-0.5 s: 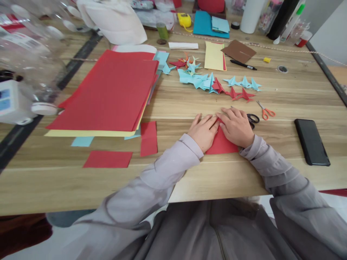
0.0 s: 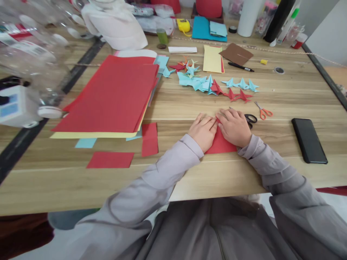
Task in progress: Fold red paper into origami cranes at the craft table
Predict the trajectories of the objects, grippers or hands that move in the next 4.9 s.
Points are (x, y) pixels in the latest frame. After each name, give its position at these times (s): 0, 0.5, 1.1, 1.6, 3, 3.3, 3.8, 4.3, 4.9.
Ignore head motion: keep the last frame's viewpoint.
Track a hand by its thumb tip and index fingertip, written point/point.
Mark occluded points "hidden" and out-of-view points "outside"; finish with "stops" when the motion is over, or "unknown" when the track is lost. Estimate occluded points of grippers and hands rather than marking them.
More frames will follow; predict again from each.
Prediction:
red origami paper: (220, 141) (219, 139) (219, 138) (221, 129) (220, 144) (219, 145) (219, 143) (218, 154) (216, 153)
left hand: (216, 129)/(219, 125) (208, 148)/(213, 144) (212, 130)/(208, 131) (222, 125)/(211, 125) (222, 113)/(217, 118) (221, 111)/(212, 122) (217, 113)/(214, 121) (224, 124)/(218, 134) (222, 125)/(223, 132)
right hand: (219, 123)/(216, 114) (219, 123)/(216, 114) (219, 123)/(216, 114) (226, 113)/(223, 119) (210, 135)/(215, 138) (209, 136)/(214, 139) (211, 132)/(216, 138) (219, 120)/(224, 123) (220, 118)/(225, 125)

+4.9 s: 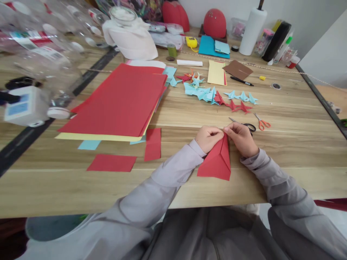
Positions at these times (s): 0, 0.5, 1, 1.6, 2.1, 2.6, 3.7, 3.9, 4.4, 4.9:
red origami paper: (217, 160) (219, 160) (218, 162) (220, 158) (225, 149) (232, 138) (217, 161) (216, 160) (219, 151) (221, 155)
left hand: (224, 134)/(224, 141) (224, 133)/(225, 137) (225, 136)/(220, 144) (224, 136)/(217, 143) (222, 138)/(216, 144) (213, 133)/(214, 139) (227, 137)/(225, 141) (227, 137)/(225, 140) (224, 128)/(222, 131) (223, 127)/(221, 130)
right hand: (222, 127)/(226, 133) (222, 128)/(226, 133) (222, 130)/(226, 135) (225, 126)/(229, 132) (235, 118)/(239, 125) (245, 111)/(249, 122) (223, 125)/(226, 136) (225, 123)/(226, 136) (223, 127)/(225, 134) (219, 132)/(221, 136)

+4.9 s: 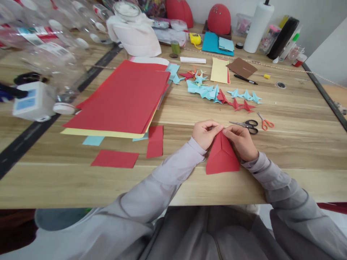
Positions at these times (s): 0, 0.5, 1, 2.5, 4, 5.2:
red origami paper: (222, 155) (225, 155) (223, 153) (222, 132) (218, 128) (219, 124)
left hand: (226, 126)/(223, 129) (229, 126)/(222, 131) (224, 122)/(218, 126) (224, 126)/(215, 122) (212, 138)/(212, 138) (213, 127)/(211, 130)
right hand: (221, 131)/(223, 135) (221, 131)/(224, 133) (223, 134)/(228, 137) (227, 127)/(228, 129) (225, 138)/(223, 138) (223, 126)/(226, 131)

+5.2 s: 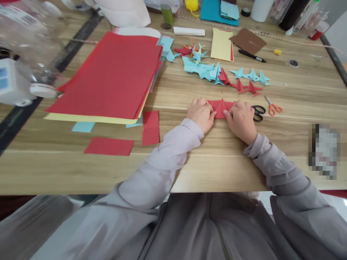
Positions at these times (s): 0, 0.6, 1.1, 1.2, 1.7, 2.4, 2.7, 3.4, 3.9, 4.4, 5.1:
left hand: (214, 112)/(212, 116) (214, 116)/(212, 120) (214, 116)/(212, 119) (215, 116)/(212, 119) (215, 117)/(212, 119) (215, 117)/(213, 118) (215, 118)/(212, 115) (215, 117)/(222, 106) (215, 117)/(221, 106) (217, 119)/(223, 109) (218, 121)/(223, 107)
right hand: (225, 111)/(229, 117) (224, 115)/(229, 122) (224, 115)/(229, 122) (224, 115)/(229, 122) (224, 115)/(229, 121) (224, 115)/(229, 119) (223, 116)/(229, 121) (225, 117)/(231, 120) (226, 124)/(218, 124) (230, 125)/(219, 124) (232, 124)/(222, 127)

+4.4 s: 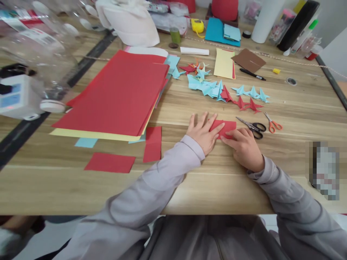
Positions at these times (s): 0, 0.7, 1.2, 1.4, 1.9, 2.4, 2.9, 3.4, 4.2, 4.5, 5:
left hand: (218, 134)/(225, 124) (219, 136)/(224, 123) (224, 153)/(221, 138) (221, 150)/(219, 139) (220, 136)/(219, 137) (225, 138)/(222, 139) (225, 138)/(222, 139) (225, 136)/(222, 139) (222, 136)/(225, 137) (226, 139)/(224, 142) (223, 137)/(223, 140)
right hand: (231, 141)/(220, 139) (233, 140)/(223, 143) (232, 141)/(223, 143) (232, 141)/(223, 143) (232, 140)/(224, 138) (229, 136)/(223, 139) (230, 137)/(226, 139) (232, 139)/(227, 142) (229, 136)/(225, 138) (231, 138)/(225, 141) (234, 137)/(229, 139)

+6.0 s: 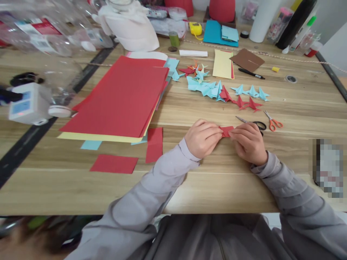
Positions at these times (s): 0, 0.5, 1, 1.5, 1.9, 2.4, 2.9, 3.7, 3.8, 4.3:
red origami paper: (226, 131) (227, 131) (224, 132) (223, 138) (224, 139) (223, 139) (224, 140) (233, 129) (232, 129) (224, 127)
left hand: (221, 137)/(224, 137) (226, 141)/(224, 141) (217, 137)/(223, 136) (222, 139)/(225, 137) (222, 138)/(223, 139) (219, 134)/(221, 137) (218, 134)/(223, 135) (215, 121)/(215, 119) (225, 127)/(222, 124) (222, 127)/(218, 124)
right hand: (232, 138)/(227, 137) (230, 139)/(224, 141) (233, 138)/(225, 138) (231, 142)/(223, 141) (228, 150)/(222, 152) (228, 148)/(221, 150) (232, 144)/(223, 144) (237, 128)/(240, 130) (235, 128)/(238, 130) (235, 131)/(234, 124)

